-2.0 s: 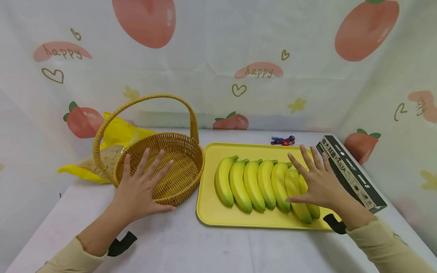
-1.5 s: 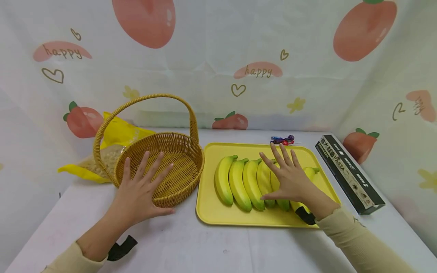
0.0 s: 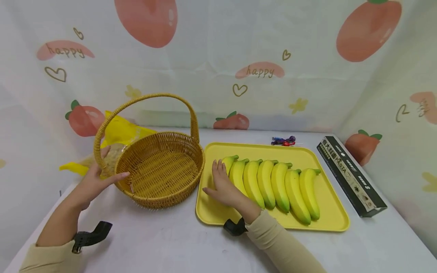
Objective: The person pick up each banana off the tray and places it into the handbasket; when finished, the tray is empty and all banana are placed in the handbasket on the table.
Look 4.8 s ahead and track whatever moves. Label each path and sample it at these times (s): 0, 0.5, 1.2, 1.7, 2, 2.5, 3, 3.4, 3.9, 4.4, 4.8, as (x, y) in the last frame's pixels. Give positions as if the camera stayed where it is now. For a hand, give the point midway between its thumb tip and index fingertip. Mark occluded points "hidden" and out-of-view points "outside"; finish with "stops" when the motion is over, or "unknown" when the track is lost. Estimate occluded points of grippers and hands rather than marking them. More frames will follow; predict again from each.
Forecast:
yellow banana: (225, 170) (219, 172) (212, 172) (212, 166) (215, 162) (206, 162) (174, 162) (157, 165) (145, 167) (141, 174) (137, 182)
left hand: (114, 159) (124, 176) stops
right hand: (207, 175) (211, 175) (210, 179) (212, 175) (216, 170) (210, 169) (178, 167) (156, 167) (143, 169) (136, 176) (138, 183)

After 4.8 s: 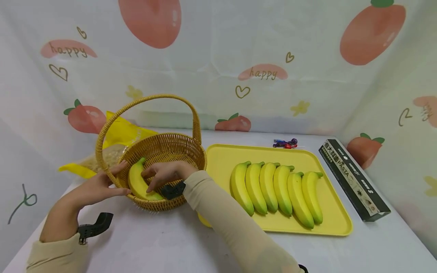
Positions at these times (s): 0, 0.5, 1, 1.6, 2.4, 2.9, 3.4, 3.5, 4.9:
yellow banana: (239, 187) (239, 187) (239, 187) (239, 187) (239, 187) (236, 186) (232, 185) (231, 185) (223, 180)
right hand: (139, 184) (137, 183) (143, 168) (186, 165) (227, 177) (232, 181) (229, 179) (228, 178) (222, 180)

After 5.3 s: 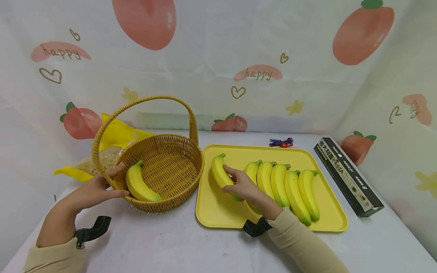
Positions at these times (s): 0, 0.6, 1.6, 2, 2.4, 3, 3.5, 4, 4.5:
yellow banana: (221, 176) (212, 168) (181, 158) (176, 160) (169, 164) (163, 167) (155, 170) (152, 182) (152, 181)
right hand: (220, 177) (210, 169) (178, 159) (171, 161) (165, 164) (159, 172) (152, 177) (149, 180) (148, 177)

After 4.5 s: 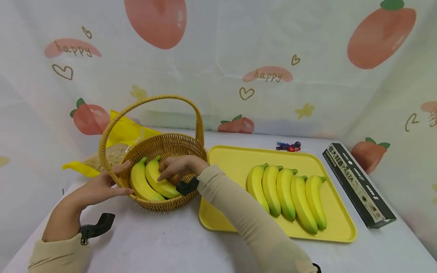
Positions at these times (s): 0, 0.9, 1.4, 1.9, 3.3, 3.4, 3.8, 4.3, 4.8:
yellow banana: (255, 187) (255, 187) (255, 187) (255, 187) (250, 187) (248, 186) (243, 183) (241, 180) (239, 179)
right hand: (153, 175) (154, 166) (189, 176) (223, 182) (244, 176) (244, 175) (242, 173) (239, 178) (236, 177)

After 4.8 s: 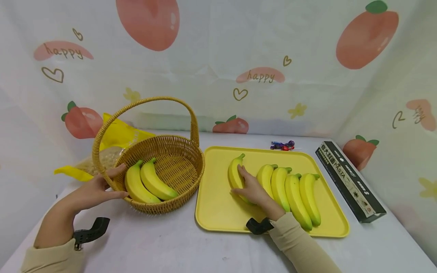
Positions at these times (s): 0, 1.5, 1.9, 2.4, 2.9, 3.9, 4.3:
yellow banana: (235, 178) (226, 167) (213, 166) (196, 167) (180, 167) (167, 174) (169, 175)
right hand: (232, 177) (225, 172) (214, 171) (195, 170) (174, 168) (164, 173) (161, 173)

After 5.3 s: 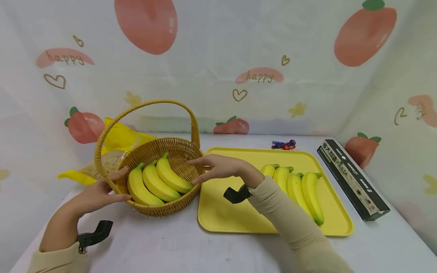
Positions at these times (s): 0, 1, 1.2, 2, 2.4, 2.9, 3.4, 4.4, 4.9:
yellow banana: (268, 171) (268, 171) (268, 171) (260, 182) (256, 182) (242, 180) (243, 180) (243, 176) (244, 174)
right hand: (187, 174) (239, 181) (247, 182) (254, 182) (254, 183) (244, 181) (245, 176) stops

